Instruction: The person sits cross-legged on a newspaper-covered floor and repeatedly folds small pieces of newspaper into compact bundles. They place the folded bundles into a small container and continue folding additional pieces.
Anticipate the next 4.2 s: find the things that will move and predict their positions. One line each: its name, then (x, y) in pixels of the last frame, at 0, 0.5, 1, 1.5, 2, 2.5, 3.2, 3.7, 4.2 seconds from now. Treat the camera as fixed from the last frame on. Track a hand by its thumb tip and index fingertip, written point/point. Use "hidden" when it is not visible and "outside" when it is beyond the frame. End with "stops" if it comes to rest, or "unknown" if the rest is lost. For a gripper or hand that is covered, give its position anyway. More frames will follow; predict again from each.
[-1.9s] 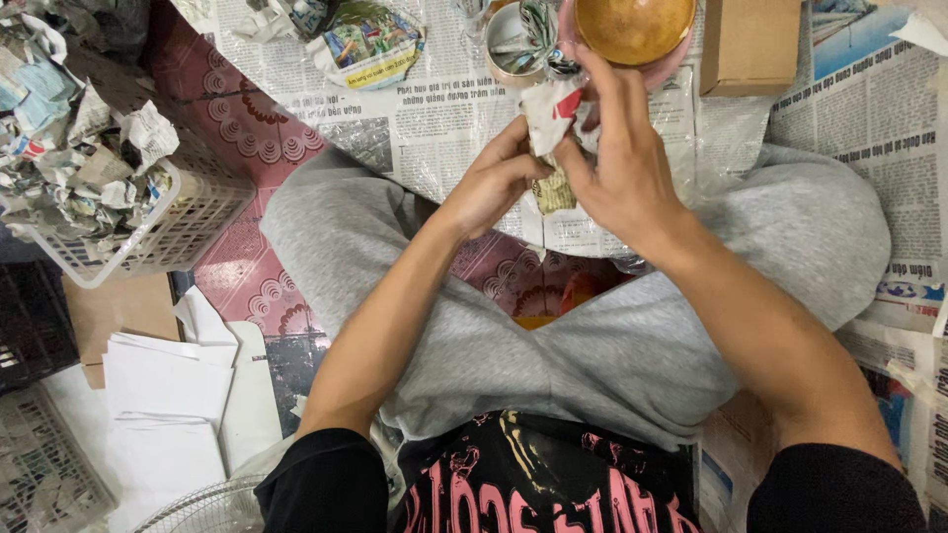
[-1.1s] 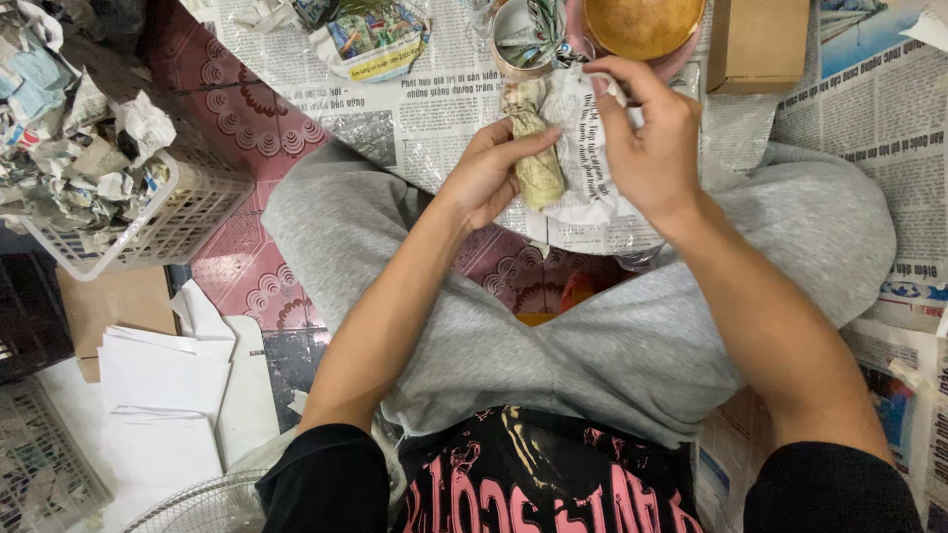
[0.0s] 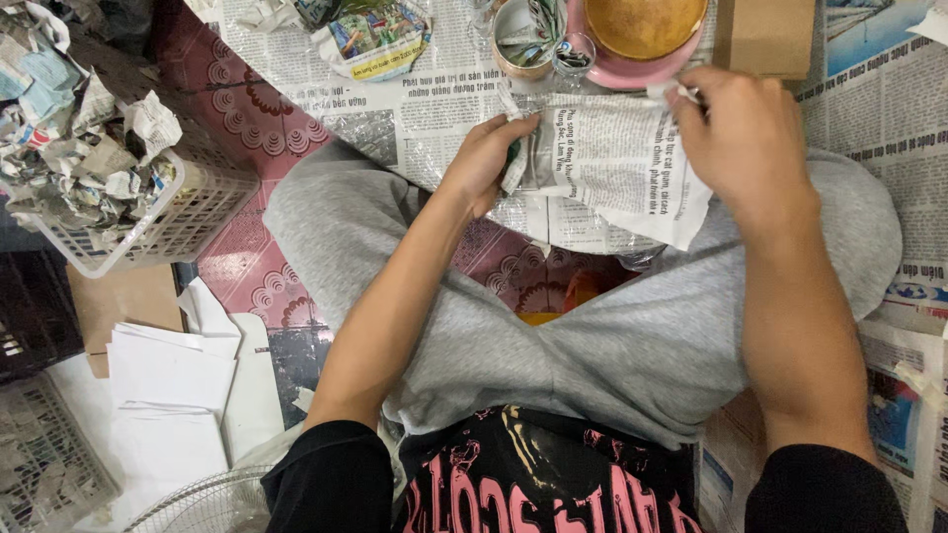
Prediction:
newspaper piece with red and green print: (610, 160) (638, 135) (618, 131) (524, 232) (505, 212) (535, 257) (538, 203) (538, 189) (547, 176)
small clear glass: (536, 155) (543, 147) (547, 150) (585, 125) (576, 121) (565, 94) stops
left hand: (531, 119)/(541, 120) (526, 123)/(545, 138) (529, 140)/(540, 147) (480, 168)/(474, 146) (474, 154)/(463, 104) (509, 210)/(515, 197) (481, 161)/(500, 160) (498, 122)/(508, 117) (521, 146)/(527, 107)
right hand: (670, 97)/(677, 75) (544, 201)/(539, 150) (549, 186)/(542, 160) (605, 122)/(598, 106) (589, 109)/(599, 91) (557, 201)/(553, 135) (600, 153)/(582, 139) (585, 135)/(579, 132) (586, 133)/(588, 100)

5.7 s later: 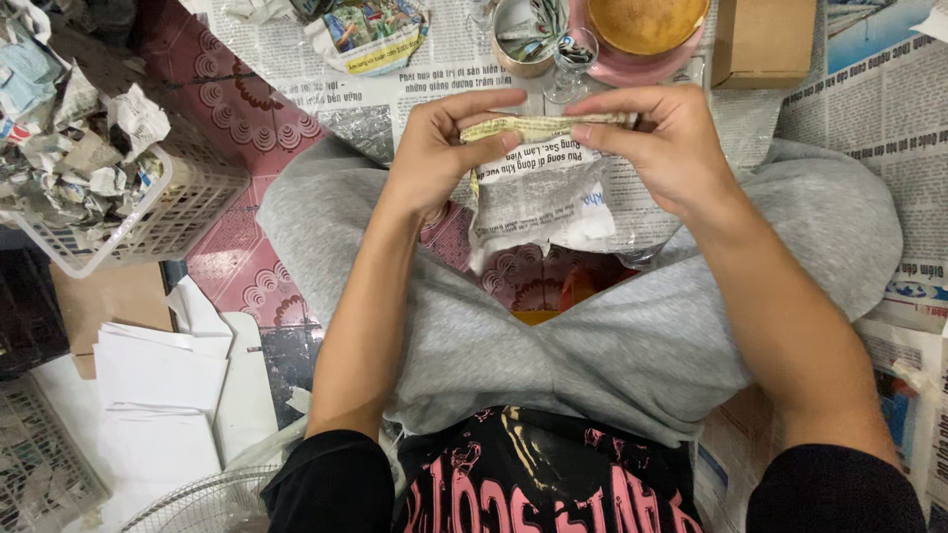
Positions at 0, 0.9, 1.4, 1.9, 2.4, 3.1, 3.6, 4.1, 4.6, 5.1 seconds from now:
newspaper piece with red and green print: (542, 178) (541, 188) (539, 187) (540, 180) (533, 167) (537, 164) (543, 156) (544, 150) (589, 110) (638, 68)
left hand: (513, 142)/(521, 107) (512, 141)/(529, 119) (519, 148)/(525, 111) (516, 152)/(526, 129) (518, 139)/(530, 117) (519, 150)/(530, 132) (518, 167)/(531, 139) (523, 172)/(539, 131) (548, 177)/(550, 162) (619, 113)/(621, 76)
right hand: (581, 136)/(574, 111) (592, 133)/(580, 115) (578, 143)/(574, 106) (578, 136)/(570, 114) (585, 134)/(569, 124) (588, 137)/(569, 123) (574, 149)/(561, 130) (582, 150)/(564, 134) (621, 87)/(641, 25) (662, 49)/outside

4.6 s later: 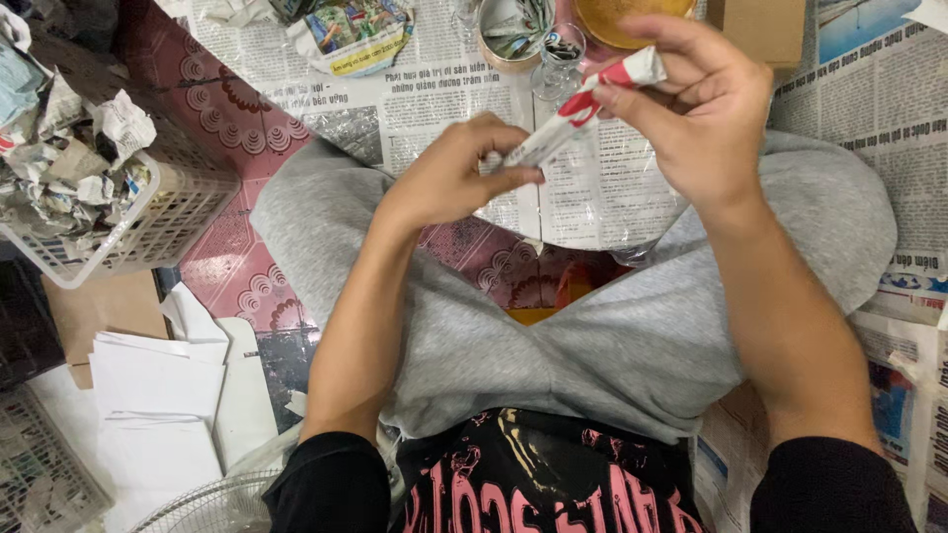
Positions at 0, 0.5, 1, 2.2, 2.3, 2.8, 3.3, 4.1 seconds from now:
newspaper piece with red and green print: (578, 113) (625, 70) (615, 75) (589, 73) (589, 74) (581, 74) (580, 85) (699, 1)
small clear glass: (555, 84) (564, 104) (571, 121) (585, 118) (585, 119) (577, 125) (574, 124) (655, 46)
left hand: (539, 180)/(541, 165) (608, 115)/(609, 77) (606, 122)/(595, 82) (586, 119)/(584, 99) (586, 120)/(585, 98) (583, 127)/(579, 105) (546, 169)/(534, 96) (575, 89)/outside
right hand: (609, 89)/(627, 26) (649, 51)/outside (623, 71)/(653, 12) (593, 100)/(602, 77) (595, 102)/(602, 77) (585, 105)/(598, 80) (570, 154)/(594, 101) (666, 29)/outside

